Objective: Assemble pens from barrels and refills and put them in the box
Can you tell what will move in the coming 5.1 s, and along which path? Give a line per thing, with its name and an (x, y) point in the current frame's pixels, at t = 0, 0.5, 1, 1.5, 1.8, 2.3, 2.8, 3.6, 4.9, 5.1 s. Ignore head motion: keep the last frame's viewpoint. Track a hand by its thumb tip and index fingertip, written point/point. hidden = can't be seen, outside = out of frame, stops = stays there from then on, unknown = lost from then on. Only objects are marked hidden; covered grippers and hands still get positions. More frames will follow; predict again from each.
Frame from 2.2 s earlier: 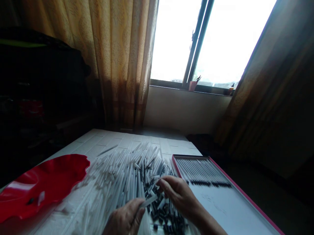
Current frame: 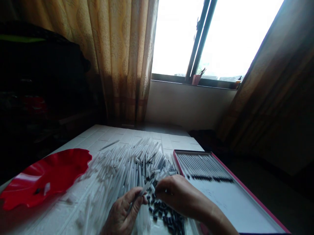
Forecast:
translucent pen barrel: (140, 194) (145, 197) stops
left hand: (142, 197)/(147, 195) (143, 204)/(147, 200) (144, 204)/(148, 199) unknown
right hand: (159, 196)/(153, 200) (157, 210)/(156, 210) (163, 180)/(155, 175) (157, 189)/(155, 187) (157, 188)/(154, 188) (157, 186)/(153, 190) (157, 188)/(153, 192) (154, 184)/(164, 198) (162, 192)/(157, 192) (161, 192)/(161, 196)

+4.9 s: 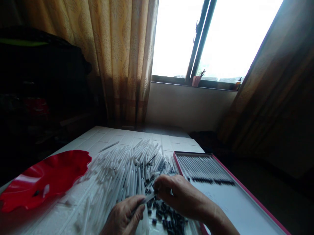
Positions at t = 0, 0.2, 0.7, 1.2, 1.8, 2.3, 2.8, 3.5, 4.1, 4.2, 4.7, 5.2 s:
translucent pen barrel: (146, 198) (146, 199) (147, 199) (147, 199) (147, 199) (148, 198) (147, 199) (147, 199) (146, 200) (146, 199) (147, 199) (152, 196)
small black pen plug: (156, 192) (156, 192) (156, 192) (156, 192) (156, 192) (156, 191) (157, 192) (157, 192) (156, 192) (155, 192) (156, 193) (164, 184)
left hand: (143, 207)/(149, 201) (143, 207)/(149, 203) (143, 207)/(148, 201) (143, 208)/(149, 201) (143, 208)/(149, 201) (143, 207)/(148, 202) (142, 207)/(148, 204) (142, 206)/(150, 203) (142, 208)/(149, 203) (142, 207)/(149, 203) (144, 205)/(150, 202) (145, 207)/(150, 212)
right hand: (162, 195)/(157, 195) (161, 195)/(161, 199) (159, 194)/(166, 200) (160, 195)/(165, 199) (162, 196)/(161, 198) (159, 195)/(162, 198) (161, 195)/(166, 199) (160, 194)/(164, 199) (158, 194)/(170, 200) (159, 194)/(166, 200) (159, 194)/(162, 200) (168, 186)/(163, 187)

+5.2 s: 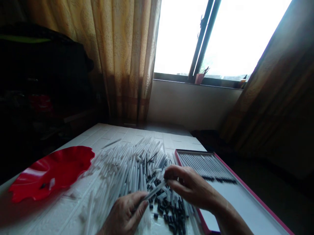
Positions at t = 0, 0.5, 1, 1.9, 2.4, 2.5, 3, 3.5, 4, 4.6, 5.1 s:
translucent pen barrel: (154, 191) (153, 211) (168, 189) (163, 194) (169, 190) (170, 189) (176, 185) (181, 183) (174, 190) (164, 201) (161, 210)
left hand: (146, 202)/(152, 206) (149, 212)/(149, 218) (135, 184)/(138, 187) (109, 161)/(108, 155) (109, 158)/(106, 154) (111, 159)/(108, 154) (127, 157)/(124, 152) (140, 167)/(139, 160) (85, 203)/(89, 186) (87, 195)/(98, 185) (100, 193)/(103, 188)
right hand: (169, 182)/(164, 183) (165, 212)/(164, 218) (176, 196)/(167, 190) (172, 204)/(163, 196) unknown

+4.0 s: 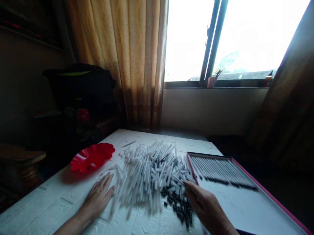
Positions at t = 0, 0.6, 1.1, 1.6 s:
translucent pen barrel: (182, 183) (173, 191) (170, 198) (171, 197)
small clear pen cap: hidden hidden (119, 174) (159, 191)
left hand: (112, 187)/(114, 176) (113, 182)/(121, 175) (123, 178)/(125, 176) (157, 189)/(159, 191)
right hand: (187, 190)/(180, 183) (180, 198)/(173, 193) (175, 202)/(172, 206) (176, 201)/(172, 204)

